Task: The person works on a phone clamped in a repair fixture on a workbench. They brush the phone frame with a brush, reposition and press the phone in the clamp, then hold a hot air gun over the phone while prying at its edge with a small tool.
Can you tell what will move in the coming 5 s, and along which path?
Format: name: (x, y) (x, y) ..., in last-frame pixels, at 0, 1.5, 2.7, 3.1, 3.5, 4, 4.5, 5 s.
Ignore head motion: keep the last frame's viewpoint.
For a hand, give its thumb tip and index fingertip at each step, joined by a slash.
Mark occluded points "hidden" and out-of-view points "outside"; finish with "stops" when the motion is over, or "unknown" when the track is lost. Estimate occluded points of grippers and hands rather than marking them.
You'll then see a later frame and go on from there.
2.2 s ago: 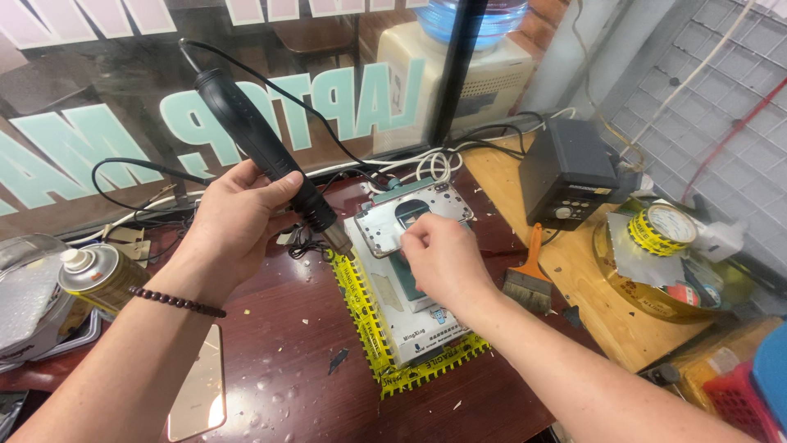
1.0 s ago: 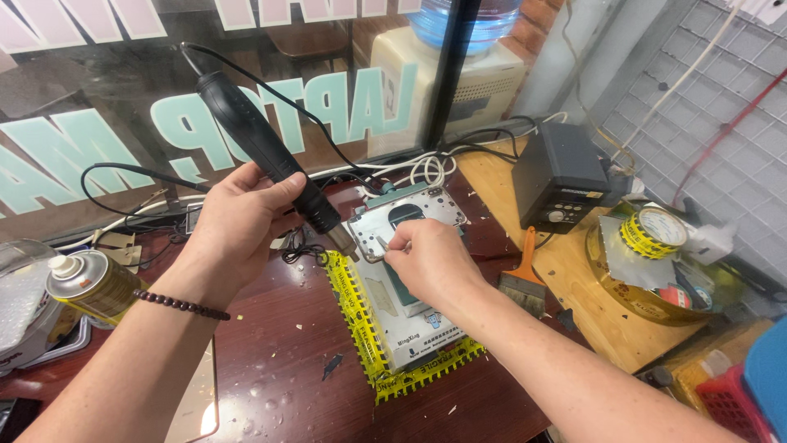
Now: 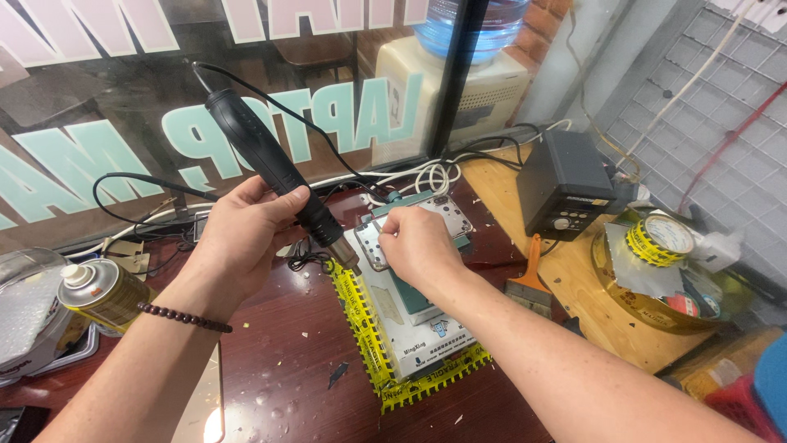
black hot air gun: (273, 167) (256, 147) (245, 159) (265, 165) (264, 164) (264, 154) (261, 158) (261, 159)
small metal pry tool: (378, 228) (367, 240) (407, 252) (384, 266) (379, 269) (372, 266) (371, 264) (366, 258)
left hand: (303, 191)/(302, 187) (284, 163)/(282, 158) (274, 174)/(274, 176) (292, 181)/(292, 181) stops
right hand: (386, 239)/(388, 239) (373, 250)/(378, 249) (413, 260)/(409, 254) (391, 281)/(385, 274) (386, 282)/(382, 275) (377, 277)/(376, 272) (375, 273)/(373, 268) (374, 267)/(372, 258)

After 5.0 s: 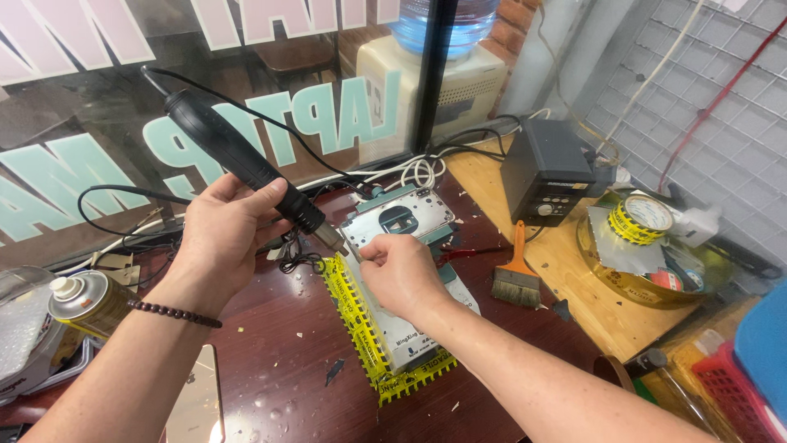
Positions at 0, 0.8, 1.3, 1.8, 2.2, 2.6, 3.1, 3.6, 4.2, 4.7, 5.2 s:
small metal pry tool: (358, 256) (356, 248) (378, 267) (373, 261) (370, 258) (353, 246) (358, 244) (409, 261) (382, 244) (375, 234) (497, 246)
right hand: (366, 264)/(364, 256) (363, 257)/(362, 252) (360, 252)/(364, 249) (366, 253)/(363, 252) (364, 251)/(361, 253) (360, 247)/(358, 252) (363, 250)/(360, 253) (390, 253)/(386, 235) (390, 256)/(382, 243) (385, 245)/(380, 235) (472, 251)/(478, 253)

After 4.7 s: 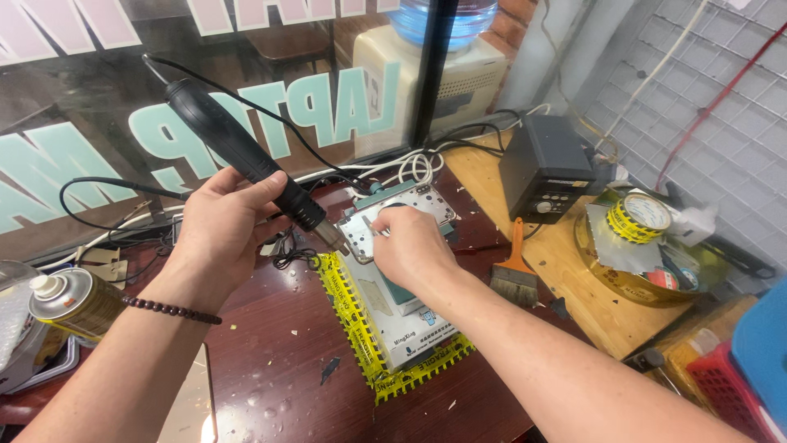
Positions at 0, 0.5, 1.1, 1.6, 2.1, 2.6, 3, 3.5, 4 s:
black hot air gun: (248, 159) (248, 165) (319, 171) (260, 185) (255, 173) (268, 168) (280, 169) (262, 162) (262, 158)
small metal pry tool: (371, 229) (495, 242) (456, 204) (406, 164) (468, 234) (466, 210) (406, 264) (396, 265) (384, 251)
phone frame in green rotating clamp: (396, 218) (396, 218) (392, 224) (407, 230) (397, 222) stops
left hand: (279, 176)/(279, 175) (272, 182)/(273, 175) (327, 192)/(326, 174) (273, 199)/(276, 185) (279, 194)/(282, 188) (298, 183)/(302, 182) (310, 186)/(308, 180) (299, 188)/(293, 179) (300, 178)/(294, 168)
right hand: (382, 239)/(376, 229) (469, 247)/(475, 249) (448, 224)/(451, 231) (402, 177)/(409, 186) (444, 251)/(451, 255) (474, 217)/(468, 229) (410, 277)/(402, 257) (404, 275)/(396, 263) (396, 263)/(388, 255)

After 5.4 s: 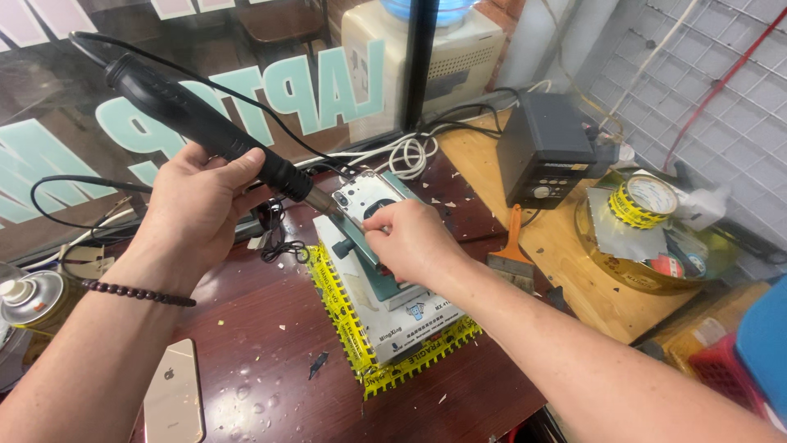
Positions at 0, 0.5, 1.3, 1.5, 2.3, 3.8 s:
black hot air gun: (215, 133) (210, 127) (221, 134) (220, 136) (229, 143) (251, 152)
small metal pry tool: (362, 226) (354, 222) (381, 236) (357, 219) (400, 245) (409, 258)
left hand: (257, 154)/(250, 143) (253, 148)/(253, 143) (257, 155)/(252, 149) (260, 156)/(256, 148) (265, 163)/(262, 155) (285, 170)/(284, 164)
right hand: (370, 235)/(363, 230) (363, 231)/(353, 225) (386, 245)/(378, 238) (365, 228)/(358, 223) (397, 242)/(387, 234) (409, 266)/(401, 251)

